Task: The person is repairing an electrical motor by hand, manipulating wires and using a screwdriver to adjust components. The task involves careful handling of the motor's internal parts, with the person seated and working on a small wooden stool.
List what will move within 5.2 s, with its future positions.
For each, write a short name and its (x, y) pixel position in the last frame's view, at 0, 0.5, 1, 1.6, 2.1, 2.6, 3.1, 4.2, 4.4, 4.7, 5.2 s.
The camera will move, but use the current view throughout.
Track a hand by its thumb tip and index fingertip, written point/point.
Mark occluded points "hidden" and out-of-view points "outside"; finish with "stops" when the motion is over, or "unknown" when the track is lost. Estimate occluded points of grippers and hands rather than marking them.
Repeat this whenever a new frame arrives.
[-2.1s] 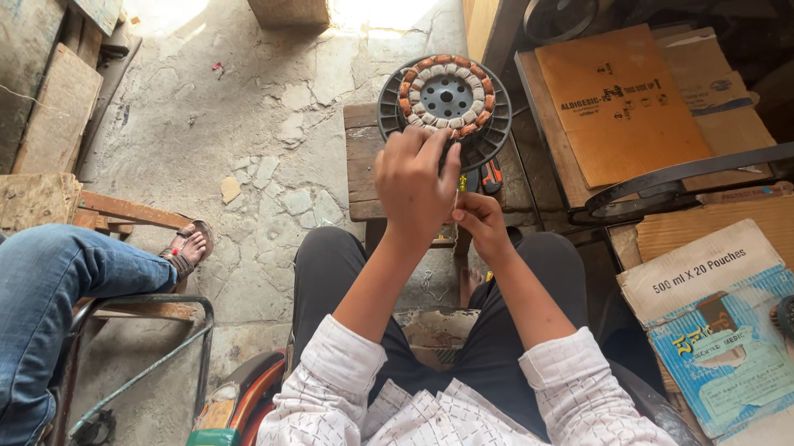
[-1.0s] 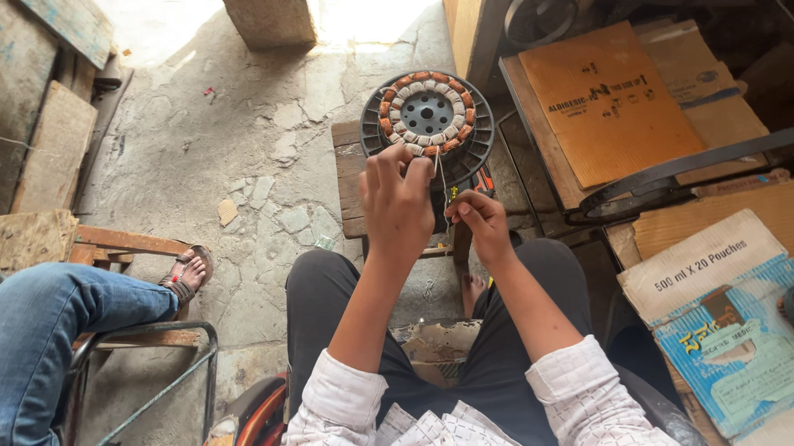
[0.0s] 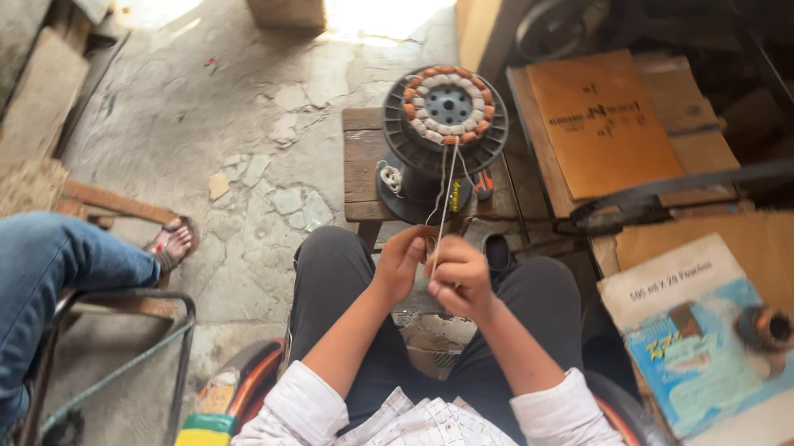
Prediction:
white binding string: (445, 208) (436, 200) (443, 194) (443, 184) (445, 185) (452, 196) (445, 200) stops
left hand: (429, 237)/(439, 230) (422, 270)/(414, 272) (445, 268)/(437, 266) (449, 200)/(433, 190) (446, 214)/(440, 220) (435, 243)/(439, 229) (438, 243)/(438, 239) (442, 255)/(443, 249) (431, 251)/(432, 233) (441, 250)/(440, 247) (437, 253)/(437, 246)
right hand: (430, 286)/(437, 283) (403, 279)/(391, 263) (441, 227)/(437, 235) (448, 216)/(447, 221) (455, 200)/(449, 206) (442, 229)/(434, 233) (439, 246)/(435, 240) (444, 247)/(438, 239) (438, 252)/(438, 250) (430, 259)/(433, 253) (439, 246)/(440, 244)

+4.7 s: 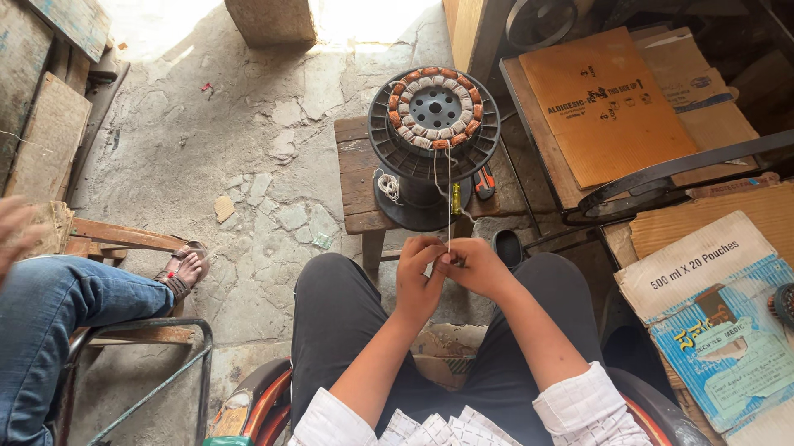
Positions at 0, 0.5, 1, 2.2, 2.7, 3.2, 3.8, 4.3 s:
white binding string: (450, 204) (448, 202) (442, 212) (424, 196) (423, 196) (425, 192) (423, 191) (435, 199)
left hand: (448, 254)/(447, 251) (444, 257)/(443, 249) (432, 243)/(432, 238) (406, 146)/(401, 147) (412, 149)/(410, 146) (417, 146)/(412, 141) (447, 240)/(441, 236) (461, 284)/(458, 258)
right hand: (439, 263)/(440, 257) (446, 249)/(446, 247) (447, 274)/(454, 262) (420, 279)/(425, 265) (415, 283)/(417, 265) (407, 282)/(413, 268) (416, 276)/(410, 264) (446, 218)/(436, 216)

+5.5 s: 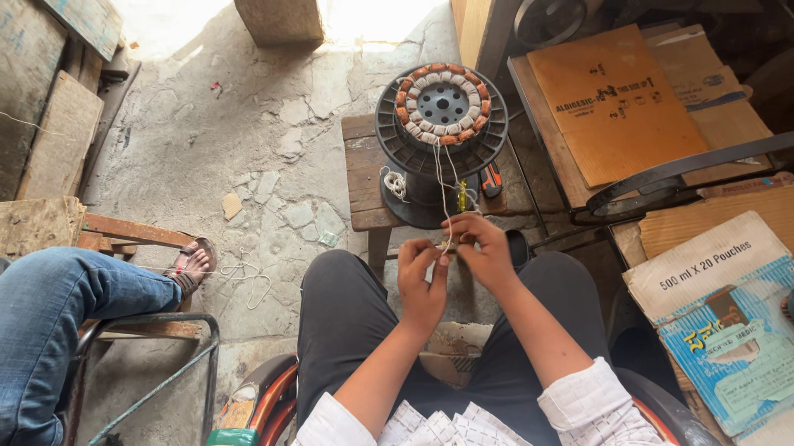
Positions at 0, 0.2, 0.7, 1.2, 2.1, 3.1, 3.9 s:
left hand: (447, 257)/(447, 255) (464, 277)/(466, 274) (440, 257)/(449, 241) (446, 260)/(449, 262) (450, 261)/(452, 249) (430, 252)/(428, 243) (401, 142)/(408, 163)
right hand: (453, 241)/(444, 229) (456, 233)/(449, 231) (438, 265)/(441, 273) (446, 254)/(434, 244) (441, 270)/(439, 268) (445, 271)/(454, 266) (438, 231)/(439, 227)

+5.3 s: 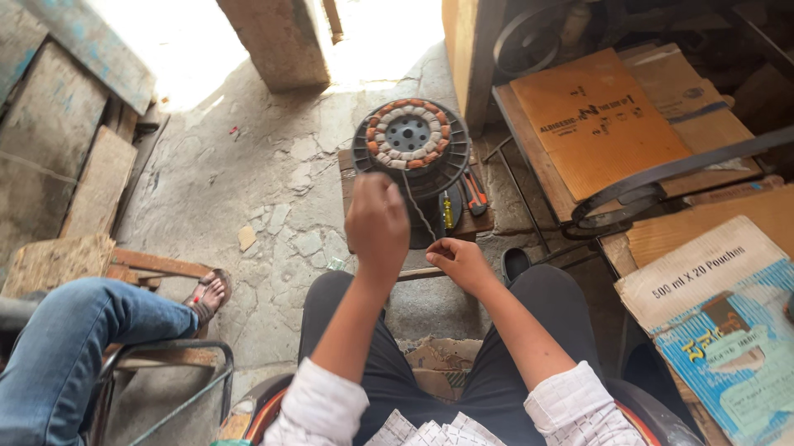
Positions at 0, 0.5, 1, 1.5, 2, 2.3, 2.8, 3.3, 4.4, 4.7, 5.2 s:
white binding string: (418, 211) (421, 219) (425, 223) (422, 212) (421, 198) (426, 200) (426, 207) (423, 205) (438, 207) (433, 210) (438, 218)
left hand: (392, 183)/(390, 189) (406, 167)/(401, 163) (408, 172)/(391, 159) (408, 178)/(407, 178) (428, 224)/(417, 203) (431, 226)/(422, 211) (434, 248)/(431, 243) (431, 266)/(423, 234) (435, 269)/(434, 245) (432, 258)/(429, 252) (445, 281)/(442, 269)
right hand: (420, 251)/(421, 248) (417, 255)/(419, 250) (415, 257)/(416, 253) (415, 257)/(415, 252) (422, 255)/(420, 250) (422, 257)/(421, 254) (427, 256)/(428, 255) (439, 242)/(433, 229) (445, 269)/(445, 253) (439, 274)/(436, 251) (450, 266)/(447, 260)

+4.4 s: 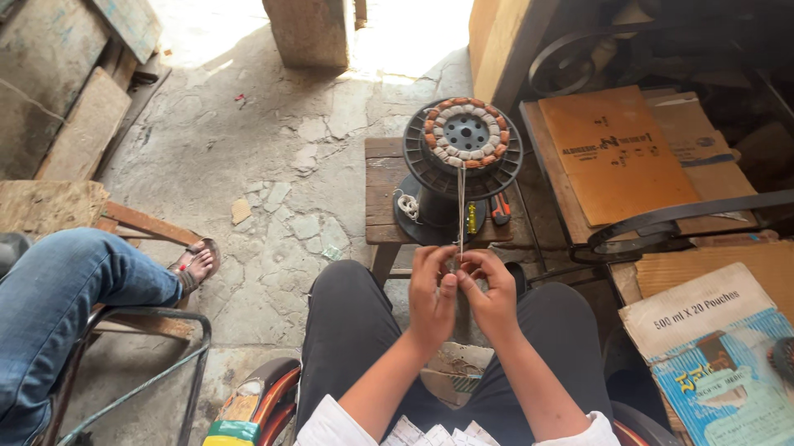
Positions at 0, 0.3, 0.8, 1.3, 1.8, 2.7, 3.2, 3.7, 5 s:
white binding string: (462, 211) (455, 213) (458, 222) (452, 222) stops
left hand: (455, 272)/(453, 248) (448, 261)/(445, 254) (458, 285)/(457, 273) (448, 269)/(446, 261) (459, 304)/(454, 300) (451, 300)/(447, 297) (447, 276)/(443, 274) (457, 299)/(454, 297) (449, 280)/(448, 277)
right hand: (457, 273)/(459, 258) (450, 277)/(452, 254) (462, 271)/(459, 264) (443, 284)/(444, 278) (455, 274)/(453, 272) (454, 279)/(450, 275) (444, 291)/(446, 287) (455, 276)/(452, 277) (443, 295)/(445, 289)

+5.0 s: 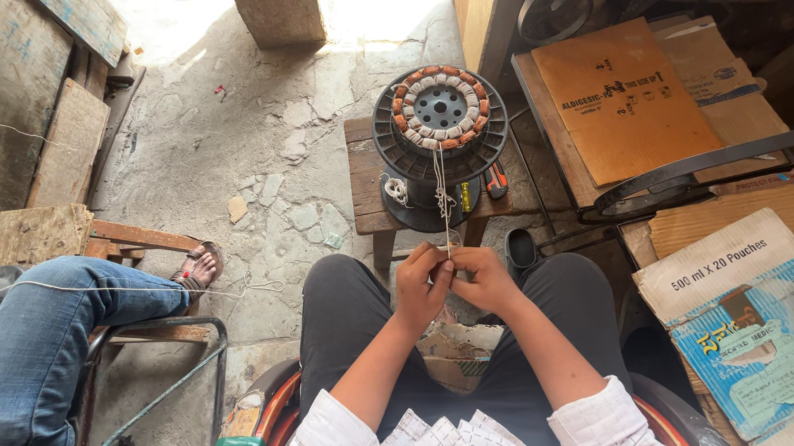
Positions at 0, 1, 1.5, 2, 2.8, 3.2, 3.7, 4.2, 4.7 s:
white binding string: (443, 202) (445, 199) (446, 196) (445, 197) (444, 205) (447, 207) (442, 209) (448, 242) (453, 259)
left hand: (449, 262)/(448, 259) (447, 253)/(445, 258) (446, 260)/(446, 262) (451, 263)/(448, 265) (451, 253)/(451, 253) (461, 275)/(461, 277) (441, 250)/(443, 246) (434, 167)/(431, 165) (422, 137)/(413, 144)
right hand: (446, 276)/(447, 270) (444, 268)/(443, 261) (450, 254)/(452, 256) (452, 259)/(447, 250) (444, 279)/(444, 276) (455, 246)/(445, 240) (464, 240)/(464, 230) (453, 242)/(452, 236) (445, 243)/(446, 234)

